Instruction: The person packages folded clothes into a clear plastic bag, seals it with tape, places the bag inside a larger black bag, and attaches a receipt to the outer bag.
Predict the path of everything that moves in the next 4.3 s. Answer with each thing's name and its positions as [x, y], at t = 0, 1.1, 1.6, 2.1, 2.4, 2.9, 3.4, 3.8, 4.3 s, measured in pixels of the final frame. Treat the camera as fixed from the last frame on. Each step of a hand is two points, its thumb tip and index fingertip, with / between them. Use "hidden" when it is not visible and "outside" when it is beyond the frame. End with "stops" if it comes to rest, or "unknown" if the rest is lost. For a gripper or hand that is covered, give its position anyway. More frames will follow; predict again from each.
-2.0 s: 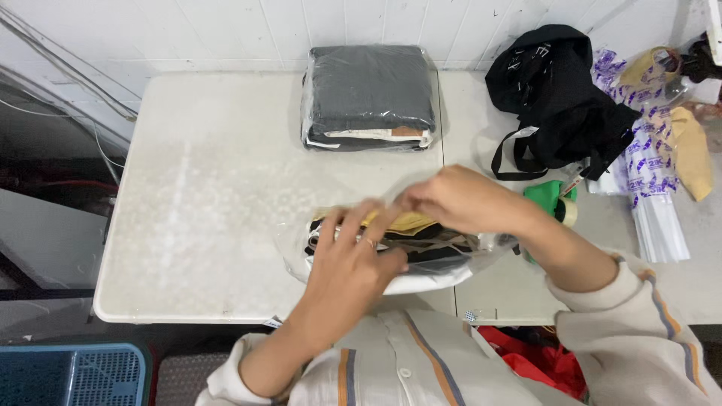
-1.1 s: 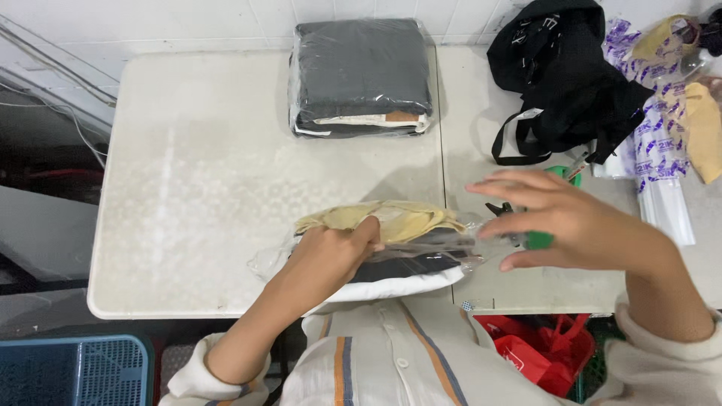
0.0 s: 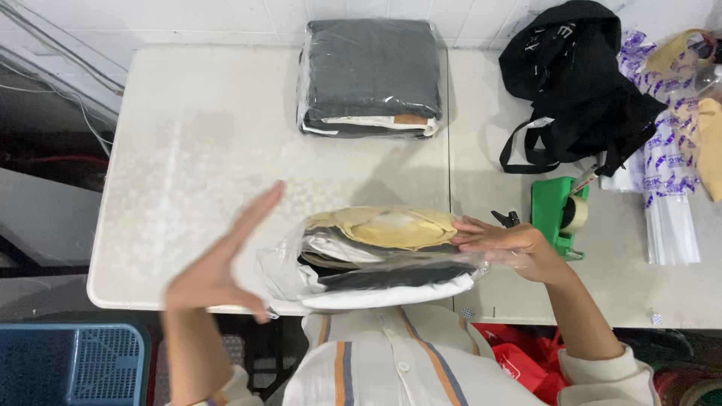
clear plastic bag of folded clothes: [381, 257] [384, 264] [388, 259] [383, 276] [390, 267] [387, 273] [384, 271] stops
left hand: [268, 328]/[280, 199] [268, 266]/[291, 272] [266, 258]/[275, 291] [207, 226]/[215, 236] [390, 289]/[381, 252] [374, 265]/[365, 274] [354, 271]/[348, 280] stops
right hand: [483, 264]/[463, 253] [499, 253]/[486, 253] [499, 244]/[487, 259] [492, 264]/[482, 275] [494, 262]/[484, 275] [511, 257]/[493, 259] [571, 245]/[564, 249] [590, 278]/[590, 280] [559, 270]/[565, 293]

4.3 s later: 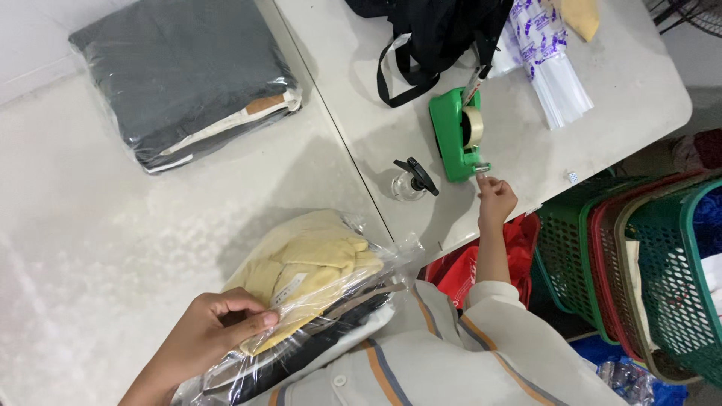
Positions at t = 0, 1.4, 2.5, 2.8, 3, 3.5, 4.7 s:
clear plastic bag of folded clothes: [307, 302] [296, 315] [300, 307] [293, 311] [304, 305] [302, 306] [296, 309]
left hand: [277, 323]/[275, 335] [281, 322]/[284, 318] [245, 309]/[261, 299] [210, 388]/[197, 335] [186, 389]/[181, 346] [173, 382]/[188, 387] [115, 372]/[139, 370]
right hand: [481, 181]/[494, 201] [304, 325]/[309, 287] [275, 270]/[284, 256] [297, 265]/[273, 276] [320, 221]/[298, 233] [402, 235]/[405, 198] [511, 181]/[510, 186]

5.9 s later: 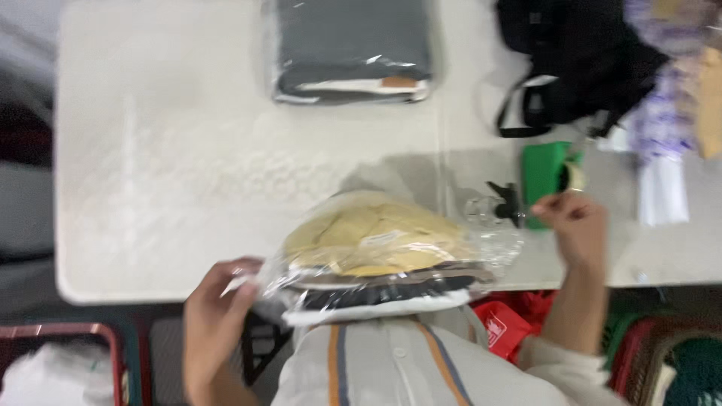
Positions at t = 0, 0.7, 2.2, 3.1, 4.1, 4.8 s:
left hand: [256, 285]/[258, 279] [251, 251]/[258, 275] [486, 355]/[520, 320] [390, 325]/[361, 224] [395, 322]/[364, 224] [399, 322]/[364, 225]
right hand: [538, 216]/[561, 231] [326, 274]/[335, 239] [580, 223]/[591, 220] [589, 247]/[582, 252] [572, 234]/[582, 254] [551, 257]/[562, 272]

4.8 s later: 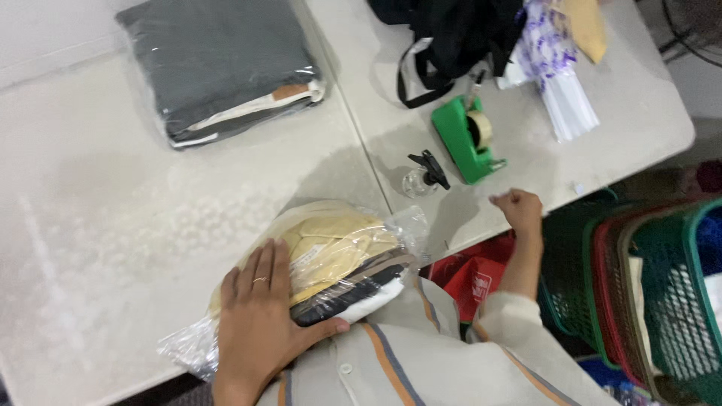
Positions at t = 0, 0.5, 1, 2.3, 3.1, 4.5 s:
clear plastic bag of folded clothes: [318, 276] [314, 274] [311, 270] [307, 282] [294, 289] [267, 242]
left hand: [349, 329]/[283, 248] [359, 331]/[284, 249] [357, 328]/[283, 250] [174, 364]/[187, 361] [195, 356]/[182, 343] [258, 392]/[283, 367]
right hand: [491, 203]/[505, 214] [361, 262]/[364, 234] [356, 249]/[357, 213] [216, 335]/[219, 329] [221, 345]/[226, 342] [262, 392]/[240, 347]

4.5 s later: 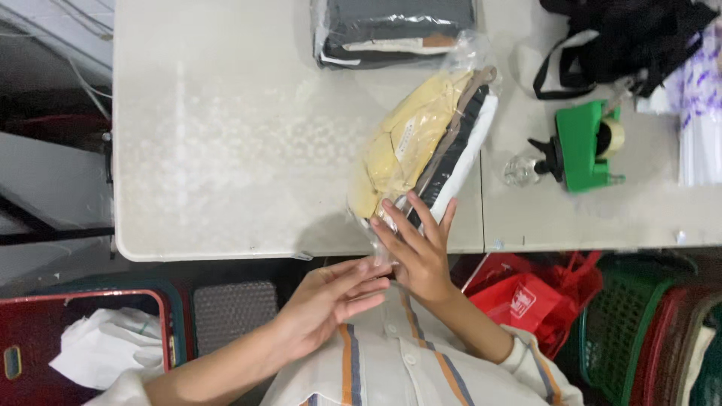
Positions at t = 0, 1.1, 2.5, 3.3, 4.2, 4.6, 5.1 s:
left hand: [367, 270]/[382, 265] [393, 229]/[391, 227] [366, 223]/[363, 223] [394, 221]/[392, 218] [392, 228]/[390, 225] [390, 226]/[388, 220] [386, 227]/[381, 215]
right hand: [386, 264]/[371, 226] [509, 173]/[505, 172] [591, 208]/[595, 220] [401, 259]/[406, 256] [405, 225]/[426, 217] [401, 227]/[419, 220] [422, 192]/[431, 186]

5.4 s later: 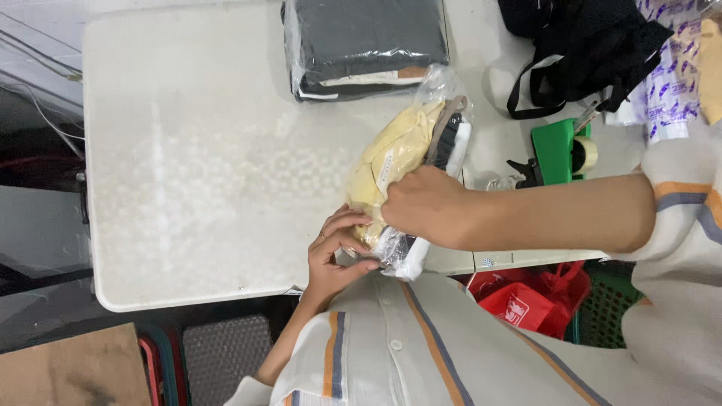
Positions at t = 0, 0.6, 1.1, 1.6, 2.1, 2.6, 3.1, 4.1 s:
clear plastic bag of folded clothes: [406, 178] [409, 189] [407, 192] [409, 189] [405, 195] [406, 192] [398, 192] [392, 204]
left hand: [383, 267]/[368, 256] [395, 166]/[392, 161] [444, 102]/[439, 104] [448, 95]/[452, 95] [444, 120]/[449, 114] [426, 106]/[422, 101] [407, 120]/[408, 104] [360, 130]/[364, 121]
right hand: [411, 226]/[414, 212] [451, 93]/[449, 95] [448, 86]/[453, 91] [457, 84]/[462, 89] [453, 94]/[466, 94] [430, 103]/[433, 91] [423, 128]/[420, 127] [601, 210]/[599, 214]

